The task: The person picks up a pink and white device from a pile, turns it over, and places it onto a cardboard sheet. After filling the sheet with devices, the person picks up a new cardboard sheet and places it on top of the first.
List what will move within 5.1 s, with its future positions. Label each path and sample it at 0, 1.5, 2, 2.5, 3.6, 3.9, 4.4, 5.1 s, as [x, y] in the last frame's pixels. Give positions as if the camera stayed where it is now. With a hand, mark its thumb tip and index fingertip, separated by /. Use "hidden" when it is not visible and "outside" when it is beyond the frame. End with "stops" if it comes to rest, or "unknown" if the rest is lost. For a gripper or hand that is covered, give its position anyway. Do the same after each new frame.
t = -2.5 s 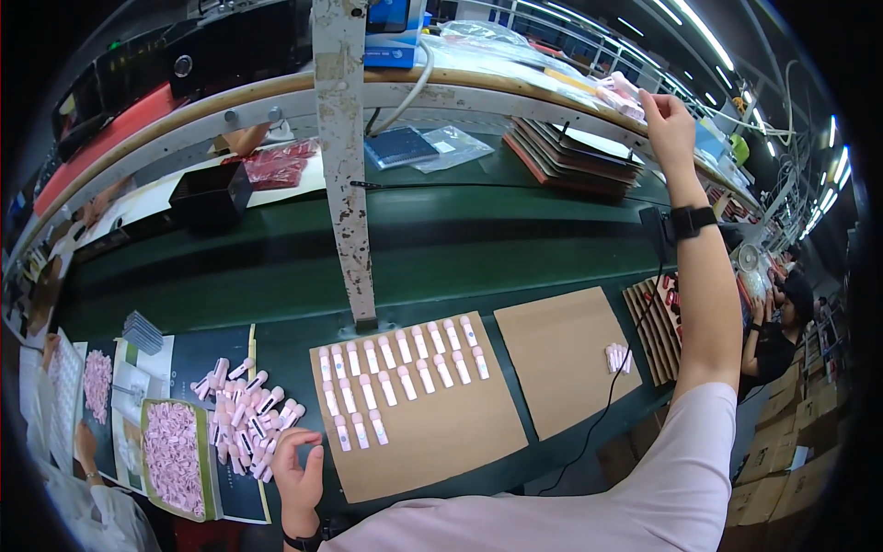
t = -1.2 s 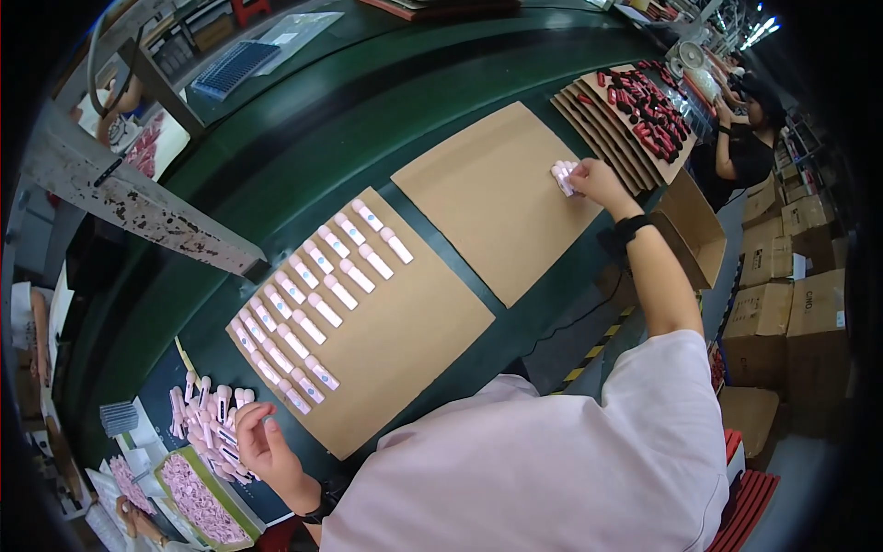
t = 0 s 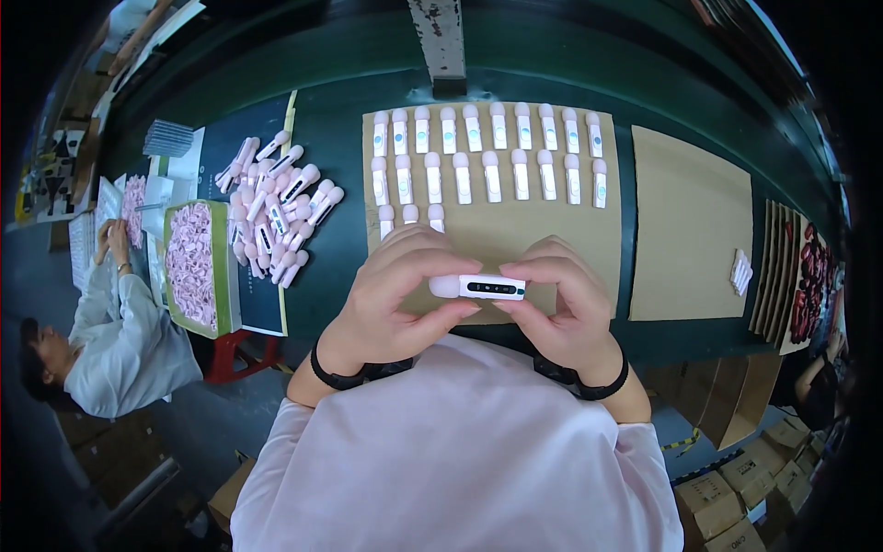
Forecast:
pink and white device: [477, 287] [467, 244] [468, 226] stops
pink and white device: hidden hidden hidden [739, 273] [486, 280] [481, 289] [491, 270] [492, 246]
left hand: [470, 302]/[472, 266] [435, 269]/[433, 238] [427, 264]/[425, 238] [402, 244]/[405, 229] [471, 292]/[478, 260] [467, 298]/[480, 273] [482, 288]/[483, 261] [473, 268]/[477, 231]
right hand: [496, 299]/[506, 271] [479, 272]/[473, 257] [503, 258]/[501, 240] [733, 273]/[741, 271] [507, 292]/[514, 266] [503, 301]/[509, 273] [512, 288]/[512, 266] [506, 280]/[496, 264]

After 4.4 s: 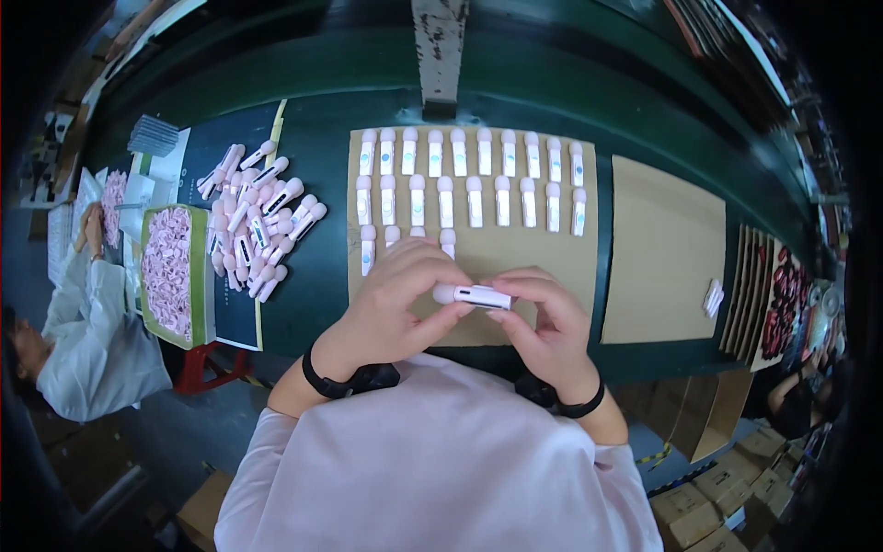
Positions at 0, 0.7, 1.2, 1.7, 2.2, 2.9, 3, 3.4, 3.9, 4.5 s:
pink and white device: [473, 295] [469, 269] [474, 254] stops
pink and white device: hidden hidden hidden hidden [708, 294] [523, 289] [495, 291] [474, 297] [472, 295] [483, 285]
left hand: [462, 311]/[465, 285] [451, 290]/[457, 255] [445, 292]/[454, 258] [422, 274]/[425, 260] [406, 267]/[405, 257] [462, 297]/[472, 261] [463, 303]/[472, 267] [462, 311]/[469, 283] [460, 309]/[471, 287] [475, 301]/[476, 278]
right hand: [491, 313]/[493, 291] [483, 303]/[474, 287] [486, 289]/[483, 268] [664, 287]/[675, 277] [700, 298]/[707, 303] [527, 300]/[542, 286] [505, 303]/[518, 286] [496, 311]/[505, 287] unknown

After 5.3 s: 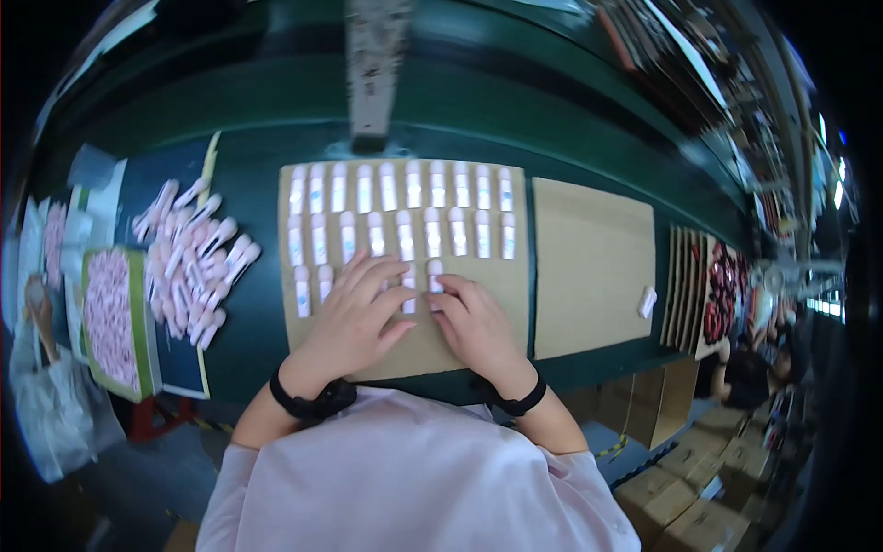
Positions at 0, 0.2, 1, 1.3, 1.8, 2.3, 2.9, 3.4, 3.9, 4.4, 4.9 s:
pink and white device: hidden hidden [591, 282] [448, 330] [418, 328] [417, 342] [423, 331] [462, 291] [457, 278] stops
pink and white device: hidden hidden [602, 282] [457, 314] [480, 332] [481, 348] [472, 350] [476, 322] [476, 304] [451, 329] [452, 340]
left hand: [403, 325]/[409, 298] [392, 328]/[400, 304] [375, 317]/[379, 300] [414, 336]/[416, 313] [395, 343]/[396, 314] [408, 353]/[415, 327] [411, 342]/[423, 318] [391, 324]/[398, 314] [404, 330]/[403, 314] [425, 340]/[430, 321] [420, 345]/[427, 330]
right hand: [439, 317]/[439, 299] [508, 294]/[519, 273] [585, 297]/[594, 273] [453, 337]/[454, 290] [440, 351]/[451, 312] [438, 357]/[451, 331] [444, 343]/[445, 324] [480, 318]/[472, 301] [472, 312]/[474, 292] [442, 341]/[449, 309] [441, 346]/[448, 325]

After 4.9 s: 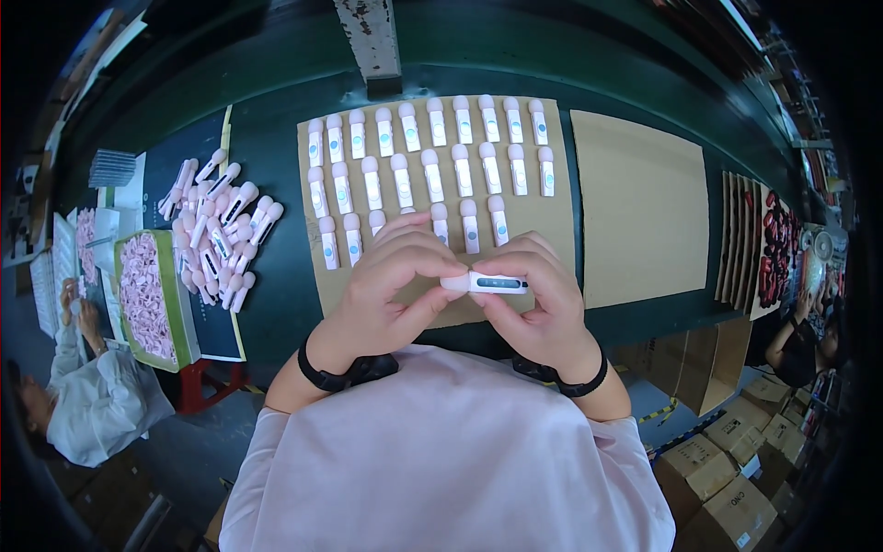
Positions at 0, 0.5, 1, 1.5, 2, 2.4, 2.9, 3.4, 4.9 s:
pink and white device: [484, 283] [482, 275] [480, 281] [520, 246] [528, 224] [529, 223] [529, 223] [529, 223] hidden
brown cardboard sheet: [646, 208] [646, 208] [646, 208] [646, 208] [646, 208] [647, 216] [681, 216] [791, 242] [435, 203]
left hand: [453, 291]/[459, 274] [455, 292]/[457, 265] [468, 293]/[468, 271] [464, 291]/[465, 258] [404, 301]/[407, 287] [380, 299]/[384, 290] [387, 295]/[391, 289] [349, 232]/[348, 218] [327, 220]/[312, 203]
right hand: [477, 292]/[482, 268] [481, 290]/[488, 266] [482, 291]/[487, 268] [529, 269]/[532, 250] [528, 258]/[531, 246] [585, 241]/[606, 216] [647, 241]/[655, 233] [819, 372]/[822, 356] [569, 196]/[575, 192]

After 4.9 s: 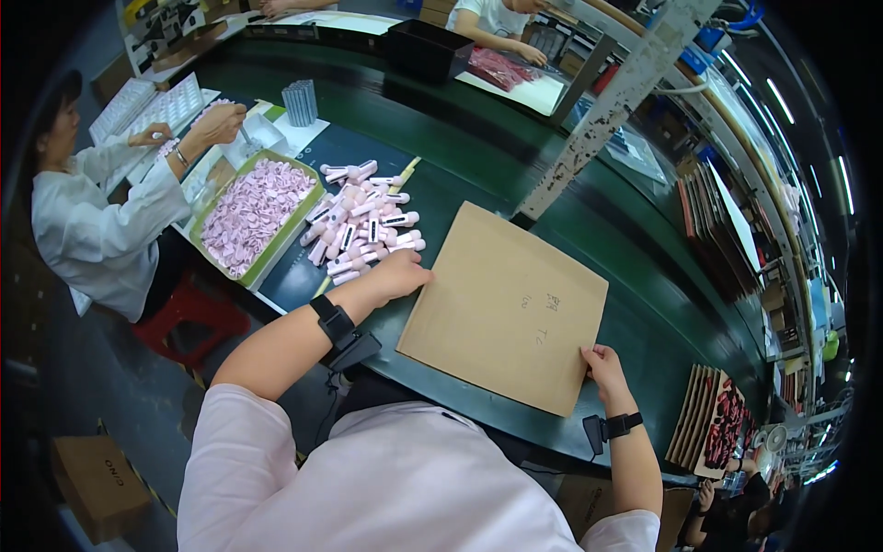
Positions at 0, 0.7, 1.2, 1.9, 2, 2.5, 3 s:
brown cardboard sheet: [505, 308] [523, 307] [508, 315] [508, 315] [502, 309] [505, 308] [512, 302]
left hand: [433, 276]/[417, 261] [437, 285]/[417, 284] [417, 291]/[399, 291] [432, 295]/[419, 294] [428, 293]/[416, 293] [414, 289]/[406, 279] [420, 283]/[414, 274]
right hand: [583, 345]/[585, 347] [573, 357]/[571, 355] [543, 366]/[545, 364] [550, 351]/[567, 362] [549, 350]/[564, 359] [546, 348]/[555, 349] [553, 347]/[558, 351]

